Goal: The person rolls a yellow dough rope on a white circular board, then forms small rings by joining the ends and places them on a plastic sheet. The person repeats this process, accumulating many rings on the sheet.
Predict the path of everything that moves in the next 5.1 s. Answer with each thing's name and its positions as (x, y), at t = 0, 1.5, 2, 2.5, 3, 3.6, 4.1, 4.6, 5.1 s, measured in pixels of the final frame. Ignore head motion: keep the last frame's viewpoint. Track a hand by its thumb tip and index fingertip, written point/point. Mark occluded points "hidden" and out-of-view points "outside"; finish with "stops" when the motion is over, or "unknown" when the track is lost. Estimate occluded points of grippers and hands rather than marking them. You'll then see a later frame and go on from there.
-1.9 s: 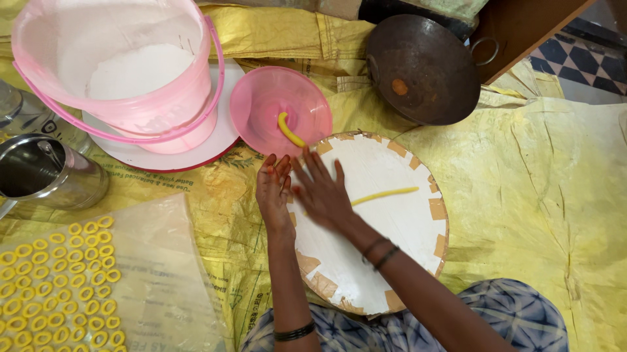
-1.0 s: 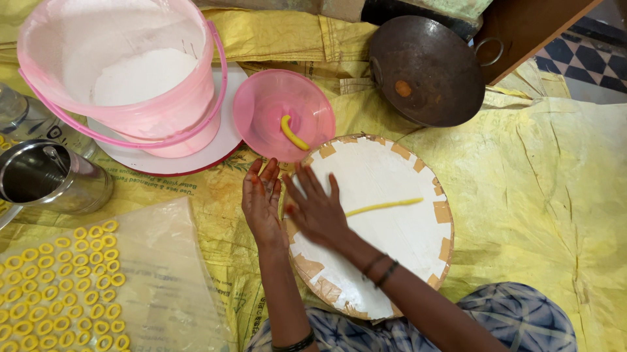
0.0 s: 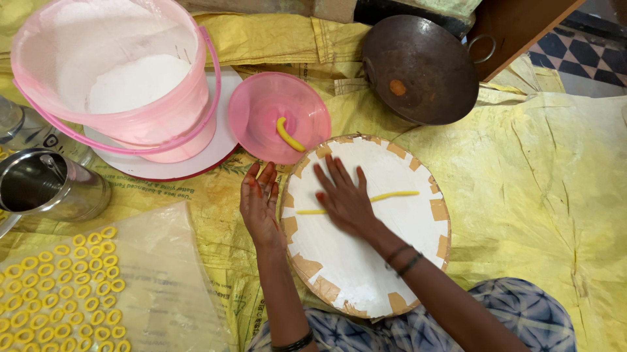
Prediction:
long thin yellow dough rope: (357, 202) (363, 201) (373, 223) (364, 194) (374, 226) (367, 202) (369, 211) (365, 195) (374, 216)
left hand: (251, 181)/(255, 163) (271, 175)/(274, 163) (279, 175)/(282, 164) (284, 177)/(284, 168) (286, 178)/(286, 168) (286, 177)/(285, 168) (287, 179)/(286, 170) (282, 176)/(284, 168) (274, 174)/(280, 164)
right hand: (317, 193)/(317, 164) (357, 175)/(355, 148) (376, 222)/(371, 191) (365, 158)/(362, 134) (406, 218)/(398, 189) (390, 179)/(385, 153) (393, 183)/(387, 157) (308, 180)/(310, 150) (318, 229)/(313, 196)

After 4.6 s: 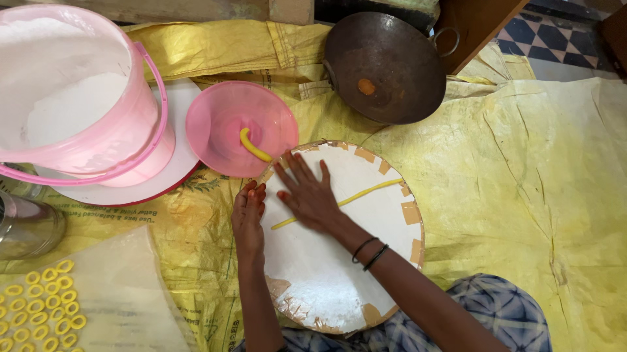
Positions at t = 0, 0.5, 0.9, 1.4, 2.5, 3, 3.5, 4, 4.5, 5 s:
long thin yellow dough rope: (338, 204) (348, 226) (333, 202) (349, 234) (338, 195) (340, 194) (343, 197) (356, 203) (340, 213) (329, 205)
left hand: (250, 192)/(254, 182) (241, 191)/(248, 179) (238, 192)/(246, 178) (235, 191)/(241, 177) (277, 220)/(273, 206) (283, 219)/(279, 212) (281, 224)/(279, 216) (297, 217)/(295, 211) (270, 238)/(267, 229) (397, 185)/(370, 157)
right hand: (279, 193)/(279, 162) (292, 243)/(285, 210) (262, 192)/(262, 160) (283, 270)/(276, 234) (401, 206)/(413, 186) (399, 205)/(406, 189) (402, 205)/(404, 193) (397, 210)/(405, 196) (402, 213)/(407, 199) (415, 195)/(402, 194)

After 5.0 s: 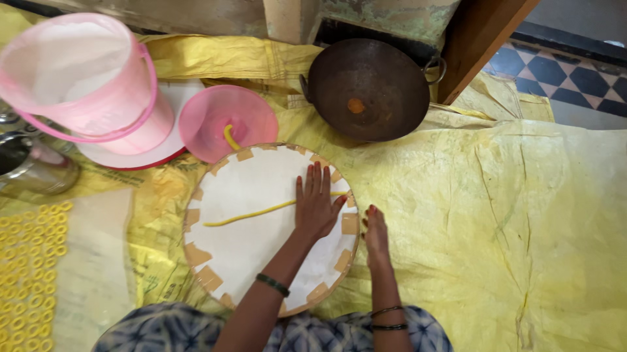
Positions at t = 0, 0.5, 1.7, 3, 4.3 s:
long thin yellow dough rope: (278, 206) (281, 207) (282, 230) (282, 209) (289, 219)
left hand: (345, 197)/(324, 168) (358, 188)/(337, 160) (364, 240)/(351, 207) (363, 214)/(347, 186) (213, 216)/(213, 202)
right hand: (374, 210)/(370, 208) (376, 210)/(356, 210) (384, 210)/(358, 209) (371, 204)/(366, 205) (323, 226)/(323, 213)

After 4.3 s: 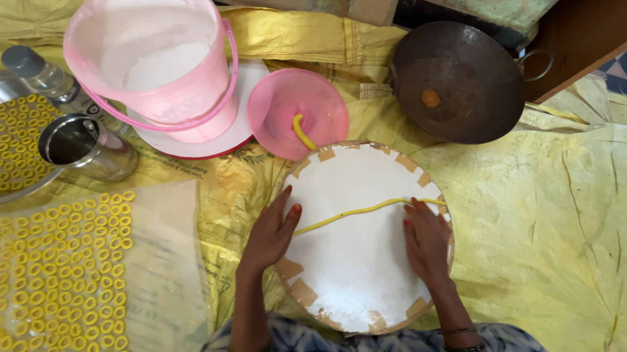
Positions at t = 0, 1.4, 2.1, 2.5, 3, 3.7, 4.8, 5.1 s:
long thin yellow dough rope: (364, 210) (352, 210) (363, 229) (359, 203) (370, 232) (364, 212) (367, 220) (368, 213)
left hand: (297, 205)/(287, 187) (266, 185)/(261, 167) (265, 182)/(263, 166) (271, 184)/(266, 167) stops
right hand: (407, 221)/(406, 206) (281, 204)/(284, 169) (314, 238)/(314, 205) (310, 165)/(317, 136) (352, 232)/(352, 200) (359, 192)/(361, 161) (340, 216)/(341, 186) (337, 202)/(339, 173)

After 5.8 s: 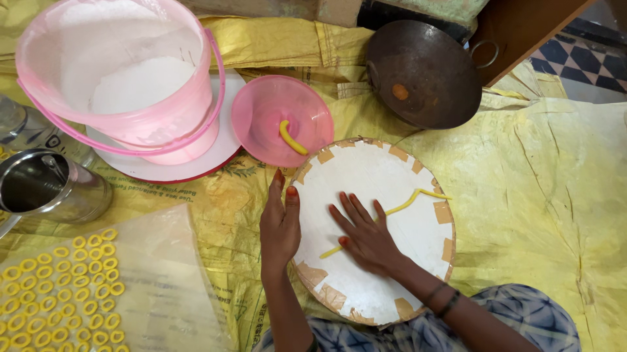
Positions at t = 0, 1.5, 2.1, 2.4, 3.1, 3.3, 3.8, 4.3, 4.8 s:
long thin yellow dough rope: (383, 215) (372, 208) (372, 212) (376, 211) (373, 203) (373, 209) (356, 203) (371, 224) (358, 206)
left hand: (293, 187)/(278, 171) (277, 188)/(267, 173) (264, 188)/(256, 174) (261, 189)/(254, 175) (270, 187)/(260, 175) (270, 186)/(260, 175) (274, 186)/(261, 175) stops
right hand: (338, 237)/(332, 206) (289, 210)/(285, 176) (281, 221)/(278, 185) (322, 175)/(324, 145) (344, 166)/(342, 140) (361, 188)/(358, 159) (345, 159)/(342, 132) (376, 201)/(369, 172) (348, 144)/(347, 118)

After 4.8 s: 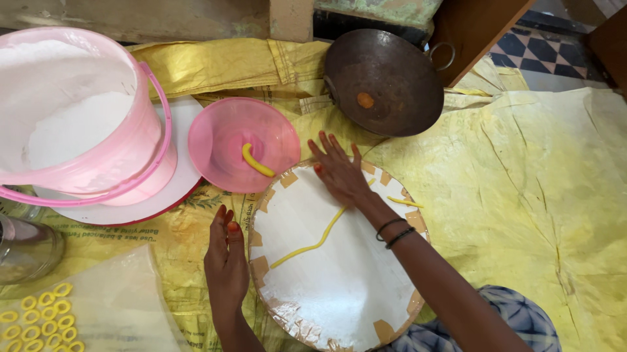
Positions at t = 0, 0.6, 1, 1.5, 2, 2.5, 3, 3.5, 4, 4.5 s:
long thin yellow dough rope: (327, 231) (319, 228) (319, 228) (319, 228) (319, 228) (319, 228) (317, 230) (319, 226) (323, 235) (313, 218)
left hand: (232, 222)/(222, 207) (242, 226)/(234, 212) (308, 282)/(309, 263) (278, 346)/(250, 330) outside/(234, 334) (319, 304)/(288, 261) (327, 294)/(318, 250) (316, 267)/(304, 230) (273, 251)/(240, 233) (368, 236)/(339, 203)
right hand: (312, 167)/(310, 140) (430, 240)/(434, 226) (418, 247)/(422, 234) (425, 257)/(429, 244) (443, 259)/(444, 245) (408, 254)/(407, 242) (416, 247)/(413, 236) (418, 241)/(415, 229) (410, 250)/(409, 236) (407, 230)/(408, 221)

